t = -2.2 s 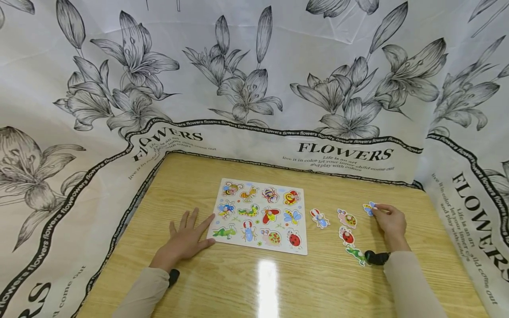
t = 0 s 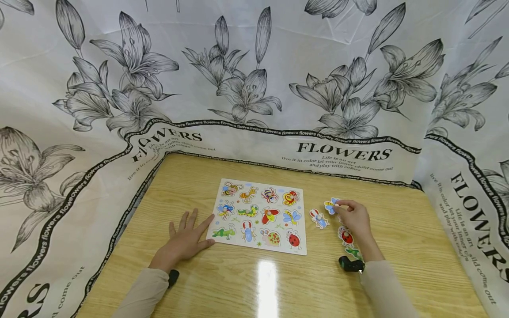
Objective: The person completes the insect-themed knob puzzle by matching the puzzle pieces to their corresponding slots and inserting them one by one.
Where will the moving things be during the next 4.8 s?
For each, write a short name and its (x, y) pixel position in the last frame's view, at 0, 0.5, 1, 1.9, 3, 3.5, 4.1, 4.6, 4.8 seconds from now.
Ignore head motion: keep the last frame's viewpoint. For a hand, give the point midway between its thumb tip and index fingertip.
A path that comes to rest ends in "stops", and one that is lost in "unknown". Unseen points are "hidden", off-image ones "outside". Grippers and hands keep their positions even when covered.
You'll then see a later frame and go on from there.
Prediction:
blue-winged dragonfly puzzle piece: (332, 207) (319, 207) (308, 210) (291, 215) stops
right hand: (342, 204) (329, 205) (317, 207) (301, 213) (300, 216) (300, 217) (307, 208) (334, 208) (344, 213)

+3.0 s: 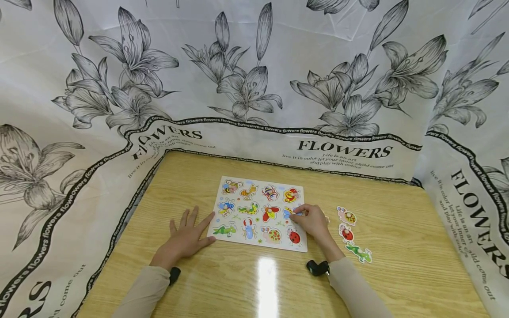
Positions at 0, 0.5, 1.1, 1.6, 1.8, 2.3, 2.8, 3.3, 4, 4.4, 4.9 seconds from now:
green grasshopper puzzle piece: (360, 254) (360, 254) (360, 254) (360, 254) (360, 254) (360, 254) (360, 254) (358, 253) (356, 252) (350, 250) (323, 238)
right hand: (300, 214) (300, 215) (308, 206) (334, 206) (345, 210) (369, 232) (367, 245) (364, 249) (363, 249) (356, 246) (330, 236)

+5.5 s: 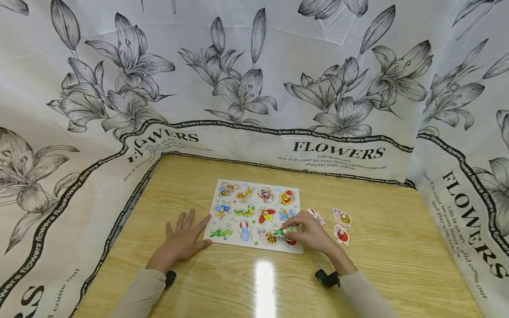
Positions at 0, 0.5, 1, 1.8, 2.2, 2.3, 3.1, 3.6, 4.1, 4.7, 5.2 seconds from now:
green grasshopper puzzle piece: (282, 233) (251, 227) (228, 227) (220, 232) stops
right hand: (291, 231) (262, 226) (239, 225) (228, 230) (227, 231) (227, 232) (227, 227) (238, 219) (263, 216) (304, 209) (324, 208)

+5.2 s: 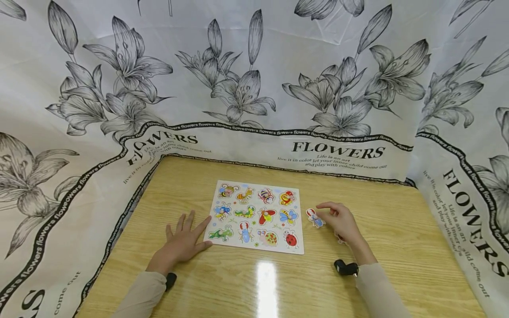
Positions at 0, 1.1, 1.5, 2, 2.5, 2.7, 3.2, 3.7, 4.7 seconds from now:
blue stag beetle puzzle piece: (315, 219) (314, 217) (313, 217) (304, 219) (284, 221) (276, 221) (253, 227) (245, 232) (245, 232)
right hand: (323, 209) (322, 215) (321, 215) (310, 218) (291, 221) (283, 221) (261, 226) (252, 230) (251, 231)

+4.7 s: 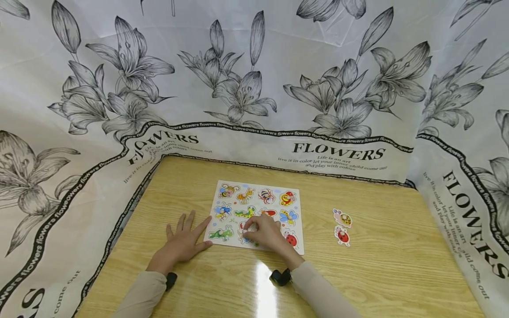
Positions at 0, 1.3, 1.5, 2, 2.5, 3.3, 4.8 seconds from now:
right hand: (251, 231) (269, 221) (276, 218) (300, 212) (329, 206) (351, 212) (345, 213)

